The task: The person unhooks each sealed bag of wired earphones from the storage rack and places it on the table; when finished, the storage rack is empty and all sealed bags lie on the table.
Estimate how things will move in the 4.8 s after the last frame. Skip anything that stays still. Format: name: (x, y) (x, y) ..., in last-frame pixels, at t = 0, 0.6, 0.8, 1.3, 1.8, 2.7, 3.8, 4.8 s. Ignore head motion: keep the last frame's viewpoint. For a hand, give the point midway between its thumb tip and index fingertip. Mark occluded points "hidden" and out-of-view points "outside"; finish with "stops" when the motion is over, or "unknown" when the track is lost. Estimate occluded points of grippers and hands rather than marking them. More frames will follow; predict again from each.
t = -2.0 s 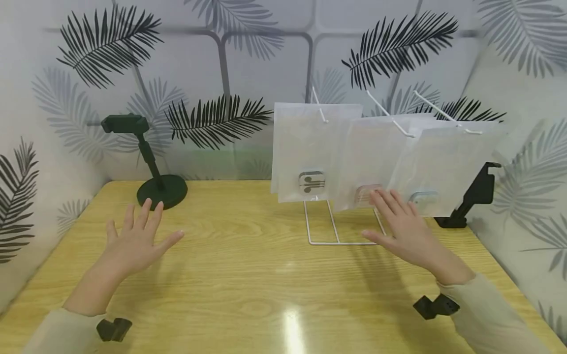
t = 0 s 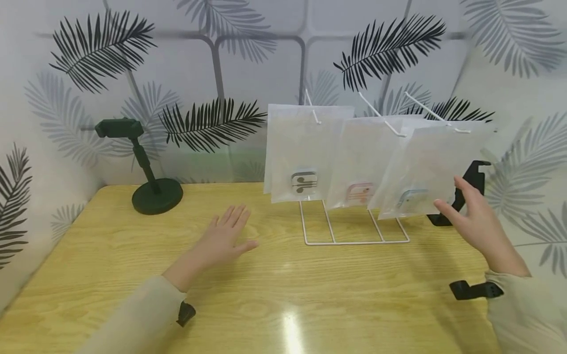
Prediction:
sealed bag with blue earphones: (431, 170) (431, 170) (431, 170) (432, 170) (429, 169) (433, 171) (453, 182) (463, 228)
left hand: (257, 221) (300, 231) (306, 229) (313, 227) (310, 228) stops
right hand: (436, 187) (444, 182) (447, 177) (449, 170) (451, 168) (454, 168) (470, 170) (478, 206)

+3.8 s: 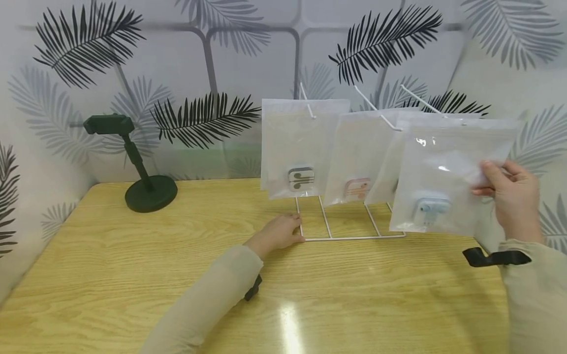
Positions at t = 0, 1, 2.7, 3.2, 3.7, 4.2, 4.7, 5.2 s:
sealed bag with blue earphones: (449, 176) (459, 222) (461, 291) stops
right hand: (466, 164) (474, 200) (464, 260) stops

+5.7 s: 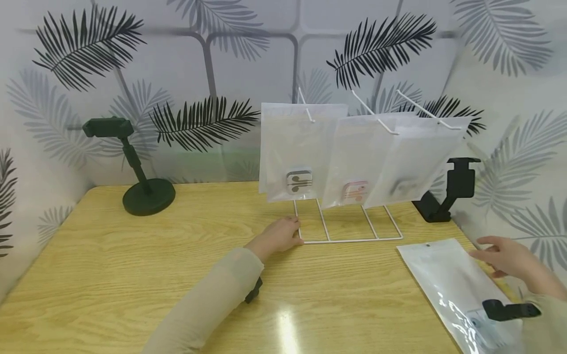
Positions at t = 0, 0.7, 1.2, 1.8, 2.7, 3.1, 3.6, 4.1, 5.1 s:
sealed bag with black earphones: (417, 162) (417, 162) (417, 162) (416, 161) (426, 170) (436, 176) (442, 183) (441, 204) (412, 256)
right hand: (458, 237) (453, 167) (446, 138) (446, 139) (461, 148) (472, 151) (481, 156) (477, 174) (441, 216)

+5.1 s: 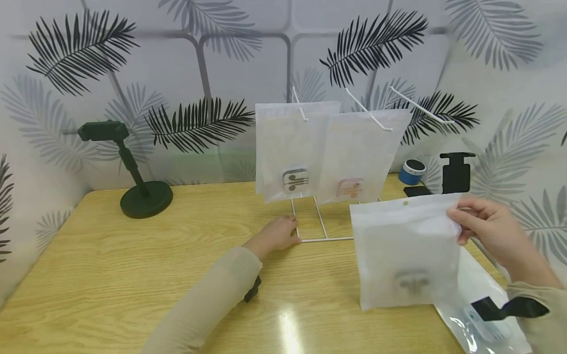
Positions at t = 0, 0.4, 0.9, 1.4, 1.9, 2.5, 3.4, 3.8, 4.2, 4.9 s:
sealed bag with black earphones: (408, 252) (395, 263) (387, 287) (382, 296) (378, 301) stops
right hand: (436, 211) (422, 219) (411, 234) (396, 245) (389, 254) (387, 254) (389, 237) (387, 225) stops

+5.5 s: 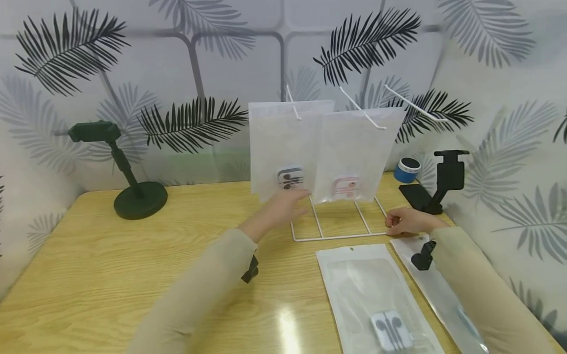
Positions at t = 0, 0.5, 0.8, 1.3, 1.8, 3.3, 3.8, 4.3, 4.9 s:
sealed bag with pink earphones: (354, 155) (354, 155) (356, 156) (355, 156) (354, 158) (374, 182) (374, 196) (345, 238) (293, 269)
left hand: (310, 199) (321, 166) (323, 165) (329, 160) (326, 158) (345, 177) (343, 192) (315, 228) (271, 254)

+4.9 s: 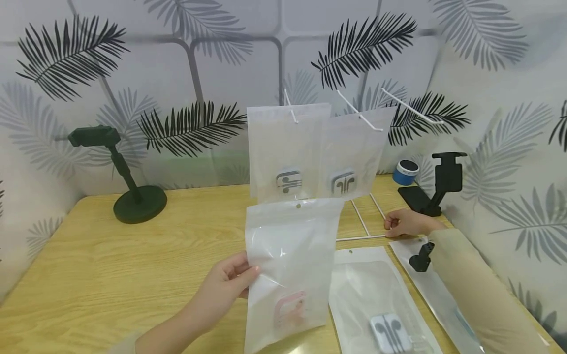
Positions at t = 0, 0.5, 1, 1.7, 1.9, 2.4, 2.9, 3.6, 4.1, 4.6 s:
sealed bag with pink earphones: (291, 271) (276, 282) (269, 298) (271, 305) (273, 304) (278, 304) stops
left hand: (269, 256) (250, 261) (246, 277) (239, 295) (242, 294) (246, 296) (242, 301) (267, 229) (300, 175) (318, 162)

